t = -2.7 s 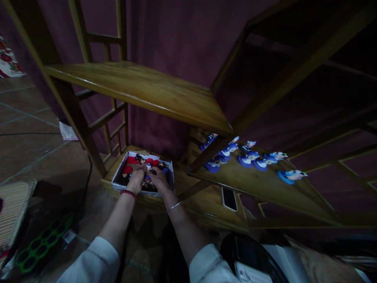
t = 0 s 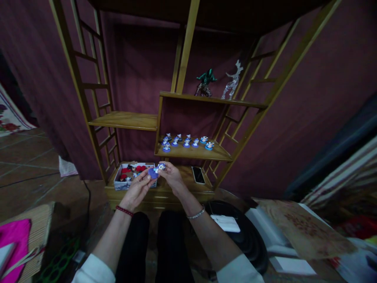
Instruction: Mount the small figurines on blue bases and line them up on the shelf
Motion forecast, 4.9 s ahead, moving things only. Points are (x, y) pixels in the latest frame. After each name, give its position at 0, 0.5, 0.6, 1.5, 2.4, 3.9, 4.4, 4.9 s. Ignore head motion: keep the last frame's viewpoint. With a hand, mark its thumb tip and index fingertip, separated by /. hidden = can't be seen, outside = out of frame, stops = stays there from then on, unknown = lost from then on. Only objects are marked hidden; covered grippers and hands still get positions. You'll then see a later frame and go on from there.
small white and purple figurine on a violet-blue base: (156, 171) (166, 174) (168, 176) (172, 189) (165, 197) (168, 196) (166, 197) (170, 193)
left hand: (151, 176)/(152, 168) (161, 180)/(161, 171) (162, 181)/(162, 172) (166, 195)/(167, 187) (157, 199)/(162, 197) (164, 203)/(166, 198) (161, 203)/(163, 195) (166, 198)/(167, 195)
right hand: (158, 171)/(159, 163) (167, 175)/(169, 166) (169, 177)/(170, 167) (174, 192)/(172, 179) (168, 202)/(160, 192) (168, 199)/(163, 193) (166, 197)/(161, 190) (169, 194)/(165, 187)

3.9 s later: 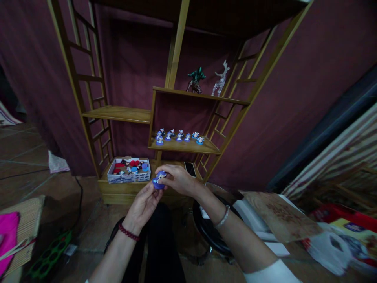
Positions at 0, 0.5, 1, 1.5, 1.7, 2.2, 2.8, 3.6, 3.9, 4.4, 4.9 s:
small white and purple figurine on a violet-blue base: (160, 179) (157, 180) (162, 176) (169, 164) (171, 162) (173, 160) (167, 164) (158, 162) (159, 164) (168, 165) (174, 160)
left hand: (156, 185)/(158, 181) (153, 186)/(155, 179) (158, 182)/(159, 179) (164, 169)/(165, 166) (166, 167)/(166, 164) (169, 165)/(169, 161) (164, 168)/(164, 163) (154, 168)/(155, 162) (156, 169)/(156, 163) (166, 169)/(167, 163) (170, 164)/(172, 159)
right hand: (159, 181)/(155, 176) (157, 180)/(154, 174) (161, 177)/(157, 172) (170, 165)/(165, 153) (173, 162)/(167, 154) (174, 161)/(169, 156) (169, 164)/(163, 157) (158, 162)/(154, 151) (159, 166)/(155, 153) (169, 164)/(164, 158) (175, 160)/(170, 151)

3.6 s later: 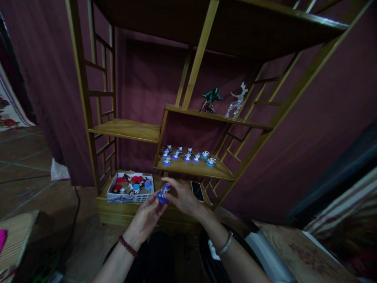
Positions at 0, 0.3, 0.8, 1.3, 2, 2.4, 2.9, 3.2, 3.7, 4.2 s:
small white and purple figurine on a violet-blue base: (164, 193) (165, 196) (176, 199) (182, 192) (187, 174) (184, 164) (182, 163) (182, 162) (182, 162) (179, 161)
left hand: (159, 200)/(160, 192) (161, 203)/(161, 194) (172, 203)/(174, 195) (178, 197)/(180, 189) (186, 180)/(187, 175) (183, 171)/(184, 166) (181, 170)/(182, 164) (182, 171)/(182, 165) (182, 177)/(187, 168) (180, 178)/(185, 168)
right hand: (164, 195)/(160, 179) (165, 200)/(161, 182) (176, 199)/(171, 190) (184, 193)/(178, 180) (187, 175)/(183, 167) (185, 166)/(181, 158) (182, 164)/(179, 157) (182, 163)/(180, 157) (180, 163)/(179, 157) (179, 162)/(177, 156)

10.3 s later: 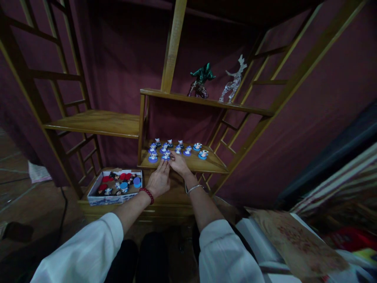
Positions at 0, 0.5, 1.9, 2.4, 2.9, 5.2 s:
left hand: (167, 179)/(170, 164) (166, 179)/(170, 165) (144, 218)/(151, 202) (127, 214)/(132, 201) (122, 205)/(123, 193) (102, 179)/(104, 177)
right hand: (169, 161)/(166, 152) (169, 160)/(167, 152) (157, 199)/(150, 192) (135, 202)/(128, 200) (132, 195)/(127, 192) (123, 187)/(120, 181)

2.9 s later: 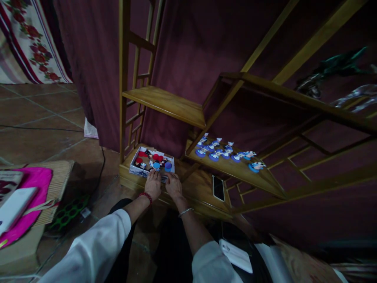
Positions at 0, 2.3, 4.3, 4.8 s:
left hand: (159, 185)/(160, 174) (143, 154)/(144, 153) (146, 159)/(148, 158) unknown
right hand: (169, 179)/(164, 174) (157, 168)/(155, 161) unknown

